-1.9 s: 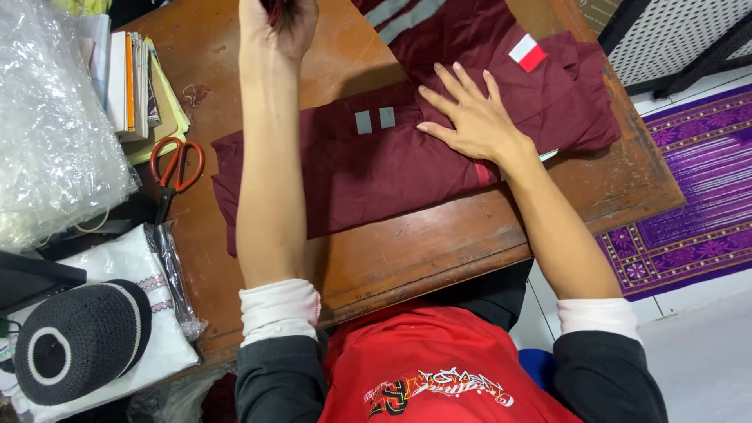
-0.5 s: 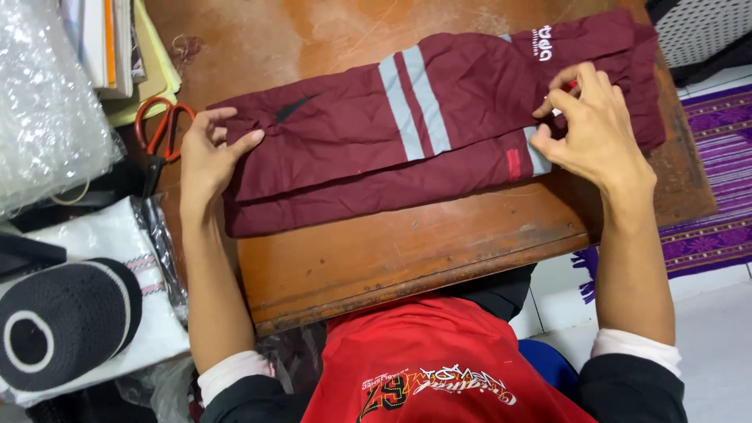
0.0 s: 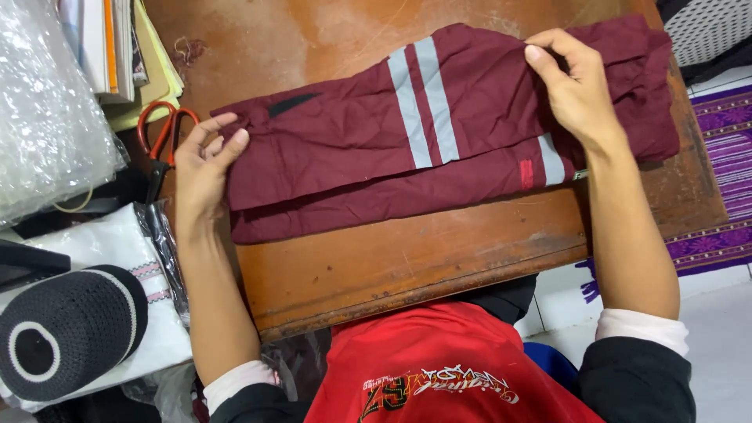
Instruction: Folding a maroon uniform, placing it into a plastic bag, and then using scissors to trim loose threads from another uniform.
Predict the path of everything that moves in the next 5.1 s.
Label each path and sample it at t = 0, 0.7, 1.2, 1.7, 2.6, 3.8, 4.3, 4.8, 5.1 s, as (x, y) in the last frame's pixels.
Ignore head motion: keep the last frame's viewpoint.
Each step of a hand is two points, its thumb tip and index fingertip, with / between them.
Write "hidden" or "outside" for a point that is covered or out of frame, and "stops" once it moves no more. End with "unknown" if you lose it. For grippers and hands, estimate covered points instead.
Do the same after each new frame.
left hand: (246, 136)/(235, 118) (254, 148)/(241, 128) (241, 141)/(232, 127) (236, 140)/(228, 126) (241, 147)/(219, 128) (308, 145)/(287, 108) (307, 145)/(288, 108) (304, 145)/(292, 112) (304, 145)/(292, 113)
right hand: (523, 55)/(521, 49) (586, 115)/(585, 104) (597, 133)/(608, 114) (623, 158)/(629, 156) (630, 152)/(620, 146) (466, 130)/(511, 73) (433, 117)/(448, 52) (588, 128)/(604, 96) (655, 129)/(650, 113)

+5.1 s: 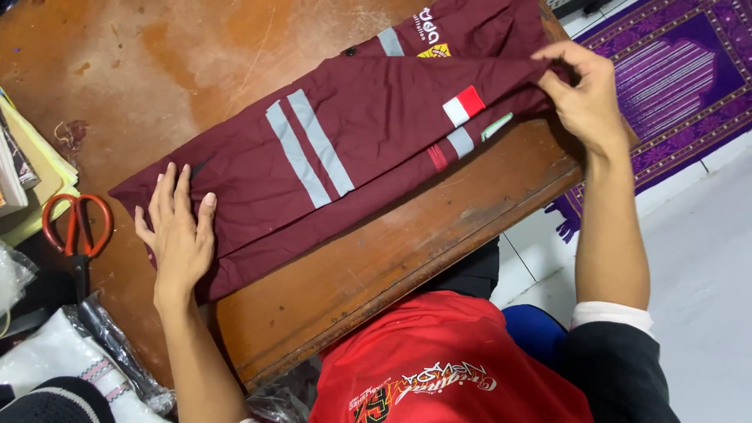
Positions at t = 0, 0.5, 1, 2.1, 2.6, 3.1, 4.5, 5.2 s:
maroon uniform shirt: (350, 143) (350, 145) (349, 149) (352, 145) (349, 135) (352, 130) (370, 119) (387, 110)
left hand: (207, 196)/(188, 167) (205, 195)/(185, 170) (204, 196)/(184, 171) (201, 197)/(172, 172) (184, 205)/(142, 186) (176, 216)/(154, 228) (360, 102)/(317, 74) (253, 118)/(211, 144)
right hand: (540, 75)/(529, 62) (518, 75)/(528, 67) (493, 146)/(481, 135) (495, 96)/(503, 85) (438, 109)/(439, 52) (313, 220)/(278, 167) (303, 66)/(322, 93) (337, 83)/(341, 83)

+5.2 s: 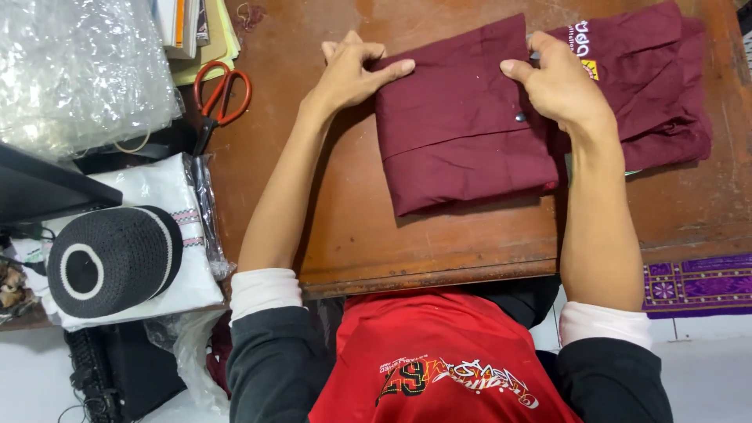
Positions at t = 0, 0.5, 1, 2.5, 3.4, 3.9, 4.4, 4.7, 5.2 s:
maroon uniform shirt: (541, 108) (539, 114) (529, 114) (538, 122) (541, 124) (534, 113) (534, 113) (532, 116) (524, 115)
left hand: (413, 66)/(366, 74) (451, 148)/(431, 68) (454, 166)/(431, 78) (458, 169)/(443, 80) (492, 53)/(472, 76) (633, 232)/(681, 216) (560, 221)/(577, 211) (485, 135)/(476, 69) (483, 140)/(473, 69)
right hand: (504, 65)/(507, 67) (506, 74)/(527, 57) (477, 101)/(520, 21) (590, 128)/(598, 111) (503, 156)/(534, 126) outside outside (515, 148)/(525, 106) (604, 81)/(623, 59)

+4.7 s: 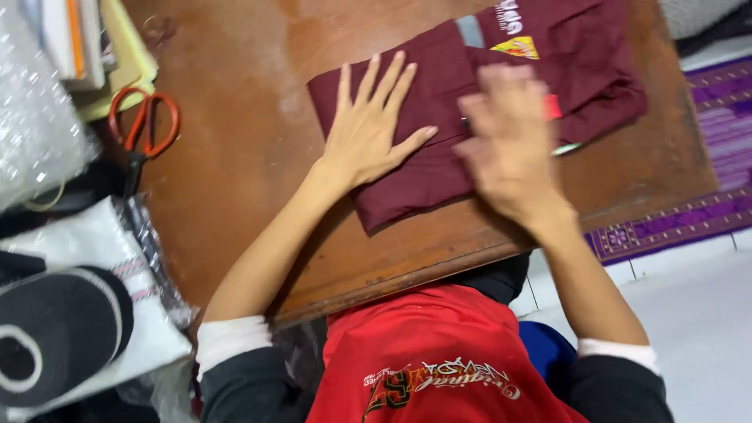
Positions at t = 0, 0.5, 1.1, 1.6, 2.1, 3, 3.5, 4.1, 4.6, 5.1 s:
maroon uniform shirt: (476, 103) (468, 102) (469, 102) (481, 98) (374, 120) (433, 100) (432, 108) stops
left hand: (434, 130)/(413, 63) (432, 135)/(410, 63) (432, 136)/(411, 65) (364, 142)/(335, 135) (264, 93)/(255, 93) (397, 32)/(364, 61) (353, 78)/(335, 81) (348, 81)/(337, 84) (370, 194)/(369, 189) (359, 218)/(357, 223)
right hand: (465, 139)/(467, 97) (537, 61)/(551, 36) (555, 19)/outside (435, 137)/(450, 73) (365, 137)/(371, 100) (474, 114)/(517, 55) (473, 112)/(488, 84) (383, 207)/(361, 134) (384, 215)/(361, 133) (387, 220)/(362, 134)

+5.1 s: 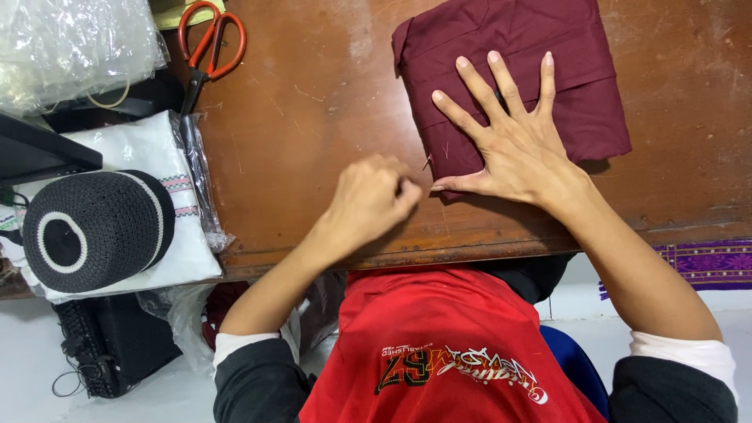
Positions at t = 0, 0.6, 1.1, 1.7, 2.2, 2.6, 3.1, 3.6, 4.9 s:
maroon uniform shirt: (511, 85) (511, 86) (510, 86) (511, 86) (563, 69) (564, 70) (559, 70) (567, 72) (511, 83)
left hand: (406, 183)/(401, 189) (421, 156)/(419, 155) (455, 170)/(461, 151) (409, 93)/(395, 113) (427, 158)/(435, 117) (332, 26)/outside outside (501, 73)/(466, 33) (450, 57)/outside
right hand: (438, 190)/(432, 94) (435, 189)/(431, 94) (436, 194)/(456, 72) (433, 192)/(458, 73) (466, 171)/(513, 49) (468, 175)/(516, 52) (590, 56)/(678, 7) (594, 65)/(664, 40) (506, 186)/(494, 145)

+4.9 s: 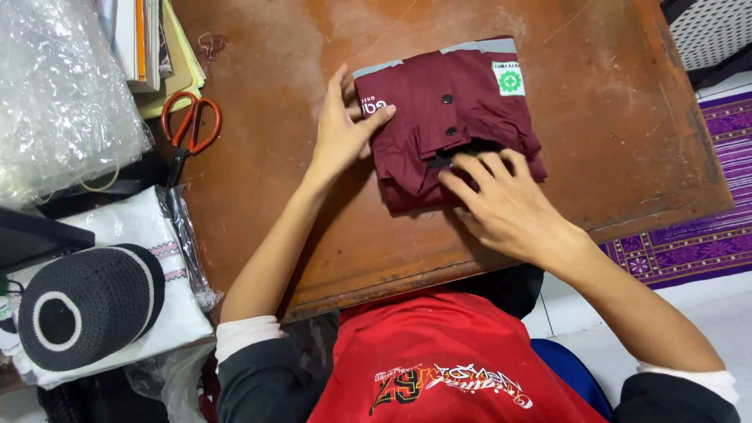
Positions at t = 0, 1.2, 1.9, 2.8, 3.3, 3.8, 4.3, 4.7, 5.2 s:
maroon uniform shirt: (449, 125) (446, 130) (442, 131) (450, 143) (448, 148) (437, 146) (440, 144) (452, 145) (440, 139)
left hand: (395, 111)/(346, 66) (472, 323)/(487, 313) (484, 260)/(491, 181) (414, 152)/(372, 99) (413, 162)/(382, 108) (434, 222)/(422, 167) (440, 102)/(410, 54) (395, 141)/(362, 103) (432, 220)/(419, 170)
right hand: (463, 210)/(443, 176) (516, 185)/(506, 141) (521, 185)/(507, 143) (454, 78)/(464, 37) (461, 101)/(460, 54) (477, 160)/(473, 104) (433, 92)/(415, 65) (476, 87)/(473, 49) (483, 170)/(481, 118)

